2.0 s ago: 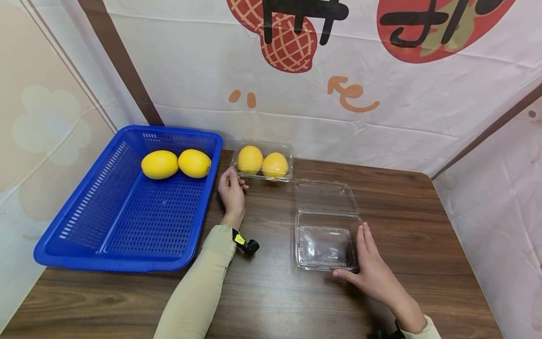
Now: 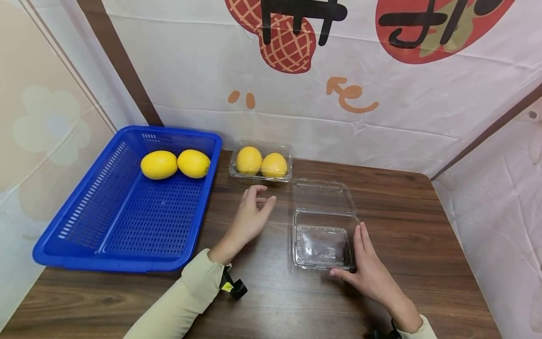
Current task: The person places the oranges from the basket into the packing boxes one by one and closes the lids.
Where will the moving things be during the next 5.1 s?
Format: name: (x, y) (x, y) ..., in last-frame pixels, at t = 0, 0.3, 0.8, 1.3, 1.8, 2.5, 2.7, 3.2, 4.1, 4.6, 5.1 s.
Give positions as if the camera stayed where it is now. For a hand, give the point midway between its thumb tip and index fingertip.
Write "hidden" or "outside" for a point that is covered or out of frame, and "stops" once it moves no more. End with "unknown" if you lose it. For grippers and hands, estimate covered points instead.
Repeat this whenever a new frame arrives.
left hand: (260, 193) (265, 199) (266, 200) (251, 173) (225, 145) (193, 127) (185, 125) (169, 124) (167, 136) (179, 145) (188, 156)

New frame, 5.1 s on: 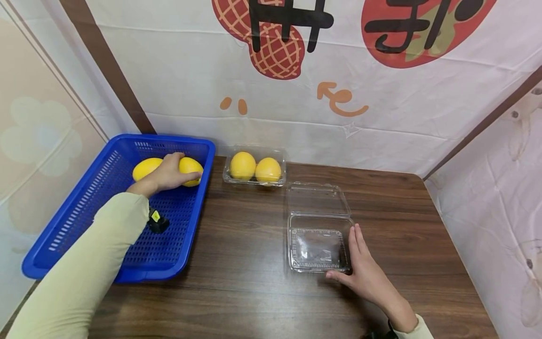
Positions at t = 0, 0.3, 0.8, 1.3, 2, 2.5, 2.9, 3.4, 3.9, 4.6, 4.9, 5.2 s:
yellow orange: (190, 171) (189, 171) (190, 171) (192, 171) (191, 171) (191, 172) (190, 173) (187, 169) (182, 165) (179, 158) (184, 157) (190, 156)
left hand: (181, 162) (182, 167) (183, 171) (182, 170) (182, 172) (183, 172) (183, 172) (177, 168) (172, 164) (169, 156) (174, 155) (179, 154)

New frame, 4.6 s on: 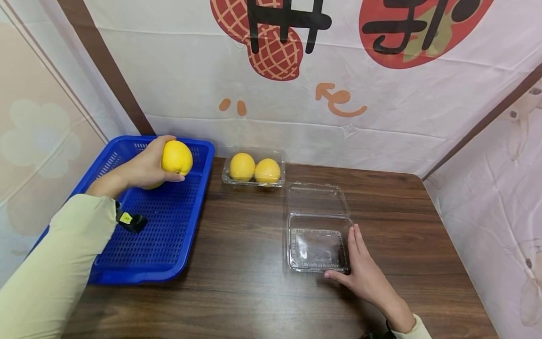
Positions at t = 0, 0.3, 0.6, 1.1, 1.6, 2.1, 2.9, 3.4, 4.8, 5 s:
yellow orange: (177, 158) (181, 157) (185, 156) (195, 157) (209, 161) (224, 164) (264, 185) (265, 190) (328, 238) (330, 243)
left hand: (168, 157) (173, 156) (178, 155) (189, 156) (201, 159) (218, 164) (257, 185) (258, 189) (320, 238) (322, 241)

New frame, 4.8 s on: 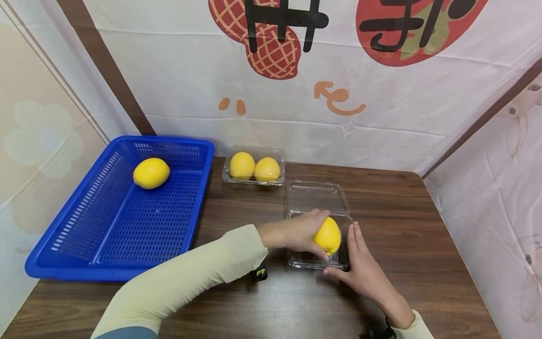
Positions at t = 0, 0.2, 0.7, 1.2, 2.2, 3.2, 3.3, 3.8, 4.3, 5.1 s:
yellow orange: (327, 235) (329, 240) (330, 240) (333, 242) stops
left hand: (319, 235) (321, 238) (322, 237) (326, 238) (331, 244) (331, 238) (332, 236) (331, 227) (324, 207) (263, 161)

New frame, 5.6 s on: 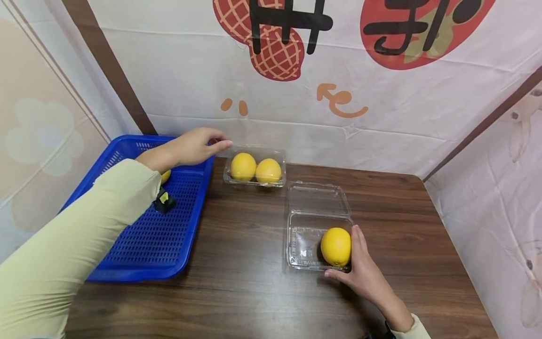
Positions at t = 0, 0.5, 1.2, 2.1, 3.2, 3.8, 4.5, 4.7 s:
yellow orange: (164, 176) (164, 176) (164, 176) (157, 170) (155, 171) (156, 171) (159, 165) (160, 162)
left hand: (221, 147) (193, 143) (167, 154) (148, 171) (147, 172) (147, 173) (149, 166) (152, 163)

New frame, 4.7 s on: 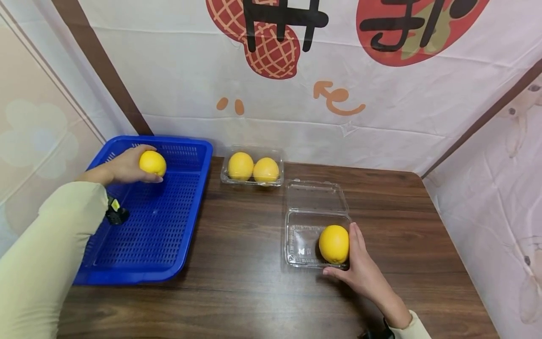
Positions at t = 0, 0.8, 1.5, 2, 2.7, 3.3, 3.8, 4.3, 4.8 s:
yellow orange: (152, 164) (163, 159) (180, 160) (206, 165) (251, 185) (276, 197) (291, 210) (303, 221) (308, 232)
left hand: (148, 164) (162, 160) (180, 160) (206, 166) (251, 186) (275, 198) (289, 211) (299, 222) (305, 234)

